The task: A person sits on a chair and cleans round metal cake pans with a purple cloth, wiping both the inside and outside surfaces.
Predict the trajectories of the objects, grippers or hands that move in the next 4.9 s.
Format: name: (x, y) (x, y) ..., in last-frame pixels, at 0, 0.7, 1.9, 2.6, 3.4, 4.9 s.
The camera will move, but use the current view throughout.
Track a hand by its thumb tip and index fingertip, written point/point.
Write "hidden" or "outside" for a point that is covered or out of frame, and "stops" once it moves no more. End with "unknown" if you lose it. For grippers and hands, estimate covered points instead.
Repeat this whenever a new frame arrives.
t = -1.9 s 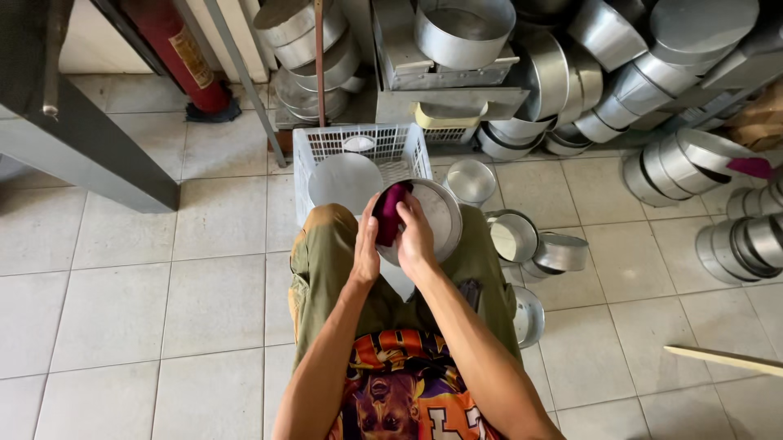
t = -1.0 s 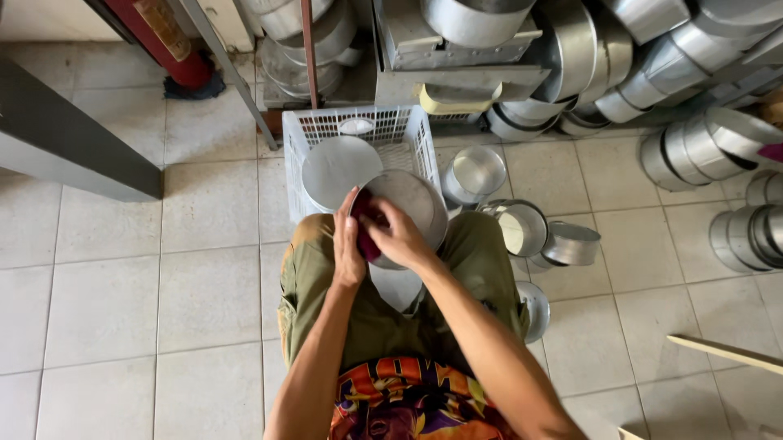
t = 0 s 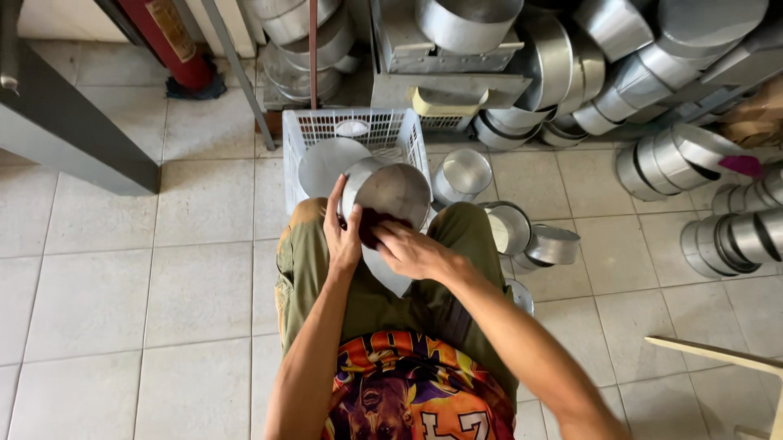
purple cloth: (378, 227) (394, 196) (368, 218) (406, 194) hidden (427, 193)
small round metal cake pan: (387, 203) (407, 235) (399, 206) (408, 218) (419, 193) (403, 209)
left hand: (359, 210)/(343, 181) (373, 210)/(380, 214) (353, 204)/(362, 183) (393, 200)/(391, 180) (351, 150)/(372, 149) (386, 174)/(372, 226)
right hand: (377, 253)/(370, 242) (403, 227)/(391, 224) (357, 232)/(354, 205) (406, 209)/(399, 204) (461, 196)/(464, 192) (416, 206)/(421, 177)

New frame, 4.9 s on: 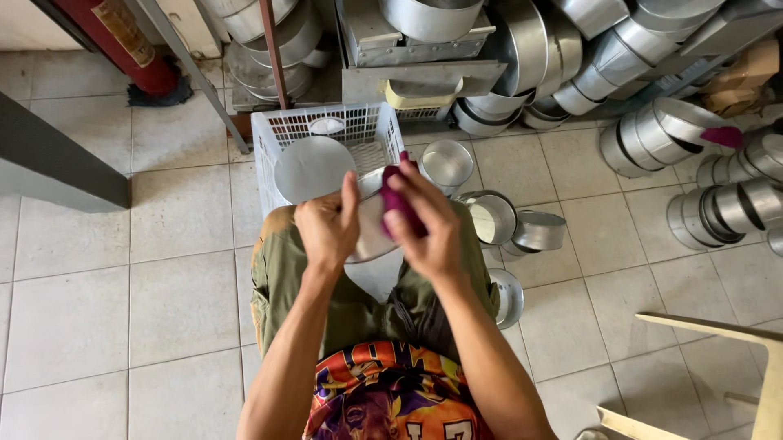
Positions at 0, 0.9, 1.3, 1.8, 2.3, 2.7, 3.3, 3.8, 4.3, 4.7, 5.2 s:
purple cloth: (399, 202) (387, 211) (417, 205) (419, 180) (416, 190) (415, 196) (410, 196) (429, 189) (410, 201) (438, 186) (396, 212)
small round metal cake pan: (377, 218) (365, 226) (362, 227) (384, 209) (375, 220) (369, 232) (378, 223) (379, 222) (366, 228) (385, 219) (367, 225)
left hand: (356, 182)/(345, 238) (349, 197)/(336, 246) (301, 187)/(304, 227) (363, 170)/(350, 213) (335, 183)/(329, 232) (329, 196)/(323, 241) (372, 187)/(367, 225) (339, 187)/(335, 234) (325, 196)/(315, 241) (343, 210)/(351, 209) (339, 198)/(325, 241)
right hand: (388, 217)/(391, 186) (380, 228)/(377, 194) (414, 198)/(405, 201) (426, 179)/(421, 150) (416, 199)/(410, 167) (405, 205)/(396, 175) (408, 195)/(401, 184) (440, 192)/(419, 168) (406, 212)/(397, 182) (428, 188)/(424, 177) (385, 224)/(387, 182)

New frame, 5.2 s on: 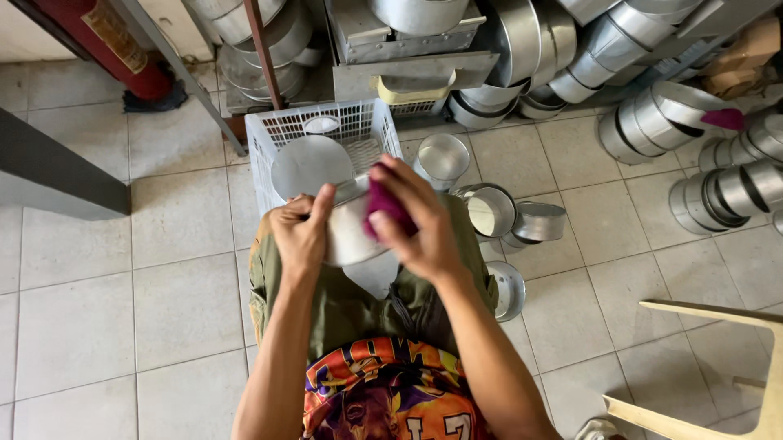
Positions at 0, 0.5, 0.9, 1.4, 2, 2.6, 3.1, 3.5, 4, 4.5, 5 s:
purple cloth: (385, 208) (391, 212) (417, 194) (361, 218) (398, 212) (430, 186) (407, 201) (377, 224) (425, 180) (429, 192) (375, 196)
small round metal cake pan: (360, 222) (358, 232) (377, 226) (361, 206) (362, 226) (387, 225) (368, 233) (363, 237) (387, 232) (357, 214) (366, 204)
left hand: (331, 196)/(318, 240) (329, 202)/(319, 245) (331, 209)/(340, 211) (332, 190)/(331, 233) (343, 197)/(327, 238) (373, 218)/(365, 221) (332, 208)/(324, 252) (342, 213)/(341, 252) (329, 206)/(336, 219) (297, 182)/(326, 184) (298, 196)/(318, 200)
right hand: (375, 221)/(376, 179) (374, 222)/(374, 180) (400, 210)/(401, 190) (347, 238)/(353, 198) (389, 230)/(397, 181) (421, 195)/(415, 181) (393, 210)/(387, 188) (365, 238)/(368, 202) (427, 175)/(423, 169) (439, 191)/(427, 172) (374, 236)/(368, 173)

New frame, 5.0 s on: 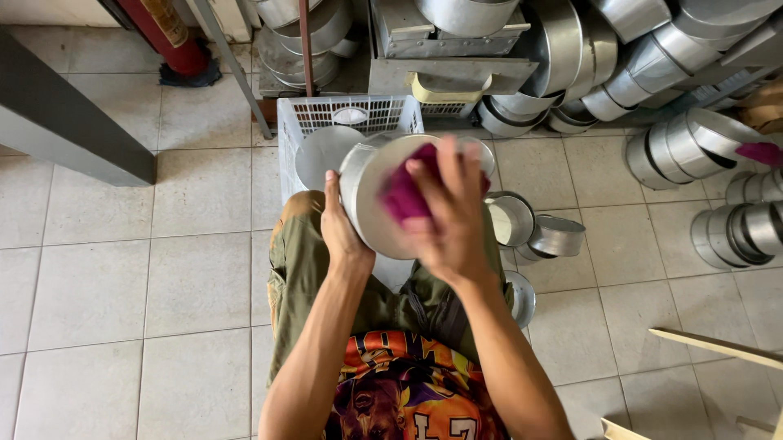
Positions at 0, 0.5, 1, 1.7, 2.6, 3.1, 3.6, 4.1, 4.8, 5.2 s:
purple cloth: (418, 186) (404, 188) (398, 192) (400, 230) (452, 201) (403, 217) (366, 214) (484, 159) (540, 308) (510, 335)
small round metal cake pan: (398, 196) (391, 220) (385, 211) (396, 204) (385, 192) (392, 186) (393, 197) (400, 163) (548, 268) (526, 301)
left hand: (334, 181)/(350, 186) (342, 195)/(353, 209) (334, 201)/(341, 204) (337, 191)/(356, 210) (325, 177)/(334, 175) (354, 194)/(341, 161) (356, 191)/(357, 157) (367, 149)/(365, 134) (539, 246)/(531, 227) (519, 260)/(512, 256)
right hand: (413, 226)/(414, 163) (387, 198)/(391, 164) (392, 207)/(396, 173) (357, 258)/(363, 221) (439, 188)/(438, 201) (405, 231)/(401, 214) (350, 219)/(353, 207) (482, 182)/(485, 136) (516, 297)/(534, 303) (505, 316)/(518, 325)

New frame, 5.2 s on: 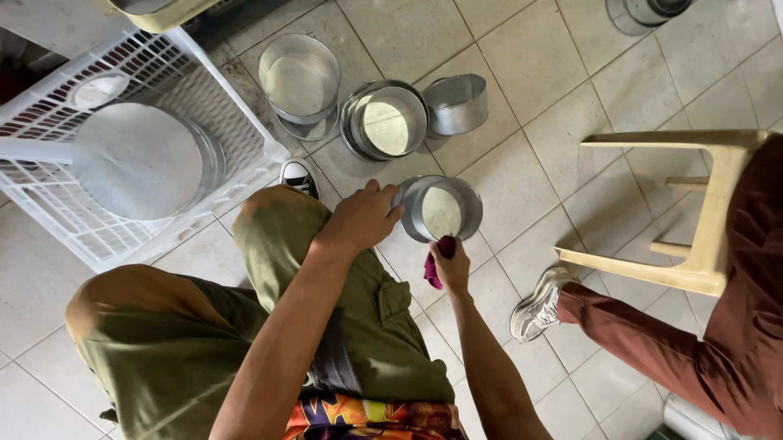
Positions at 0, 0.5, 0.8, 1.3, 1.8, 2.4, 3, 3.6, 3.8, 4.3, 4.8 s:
purple cloth: (438, 260) (406, 238) (358, 161) (139, 196) (121, 191) (152, 149) (169, 153) (191, 169) (182, 171) (162, 124) (215, 251)
large round metal cake pan: (138, 161) (138, 161) (138, 161) (136, 167) (171, 169) (165, 159) (141, 190) (169, 196) (172, 198) (143, 144) (249, 300)
white plastic crate: (135, 149) (135, 149) (135, 149) (135, 149) (135, 149) (135, 149) (126, 191) (143, 194) (138, 198) (121, 175) (121, 175)
left hand: (402, 212)/(397, 199) (408, 193)/(414, 180) (250, 177)/(256, 151) (102, 198)/(127, 202) (143, 202)/(179, 228) (133, 187)/(165, 230) (64, 246)/(129, 239) (102, 263)/(152, 235) (106, 258)/(152, 227) outside/(57, 214) (12, 342)/(104, 314)
right hand: (425, 246)/(443, 241) (393, 228)/(415, 215) (342, 160)/(374, 137) (120, 206)/(132, 178) (132, 202)/(126, 183) (138, 155)/(151, 133) (154, 150)/(173, 129) (185, 172)/(195, 155) (177, 174)/(186, 157) (174, 102)/(172, 84) (218, 232)/(212, 180)

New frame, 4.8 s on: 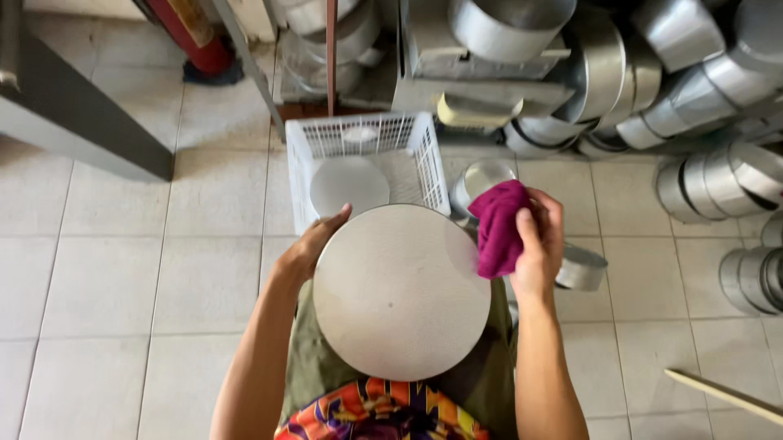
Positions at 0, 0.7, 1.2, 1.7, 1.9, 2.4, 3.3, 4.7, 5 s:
purple cloth: (498, 226) (367, 312) (352, 284) (437, 275) (364, 294) (442, 263) (439, 287) (372, 232) (480, 249)
large round metal cake pan: (401, 291) (413, 308) (411, 297) (410, 301) (408, 293) (404, 286) (402, 281) (406, 289) (410, 302)
left hand: (357, 207)/(362, 231) (334, 246)/(352, 228) (329, 253)/(348, 232) (322, 261)/(341, 242) (326, 255)/(341, 236) (317, 254)/(331, 234) (324, 254)/(336, 236) (318, 262)/(332, 249) (349, 267)/(365, 256)
right hand: (521, 216)/(528, 194) (338, 349)/(313, 319) (325, 314)/(311, 284) (405, 286)/(417, 253) (332, 322)/(322, 289) (438, 270)/(454, 240) (431, 295)/(434, 263) (331, 254)/(331, 221) (478, 236)/(466, 225)

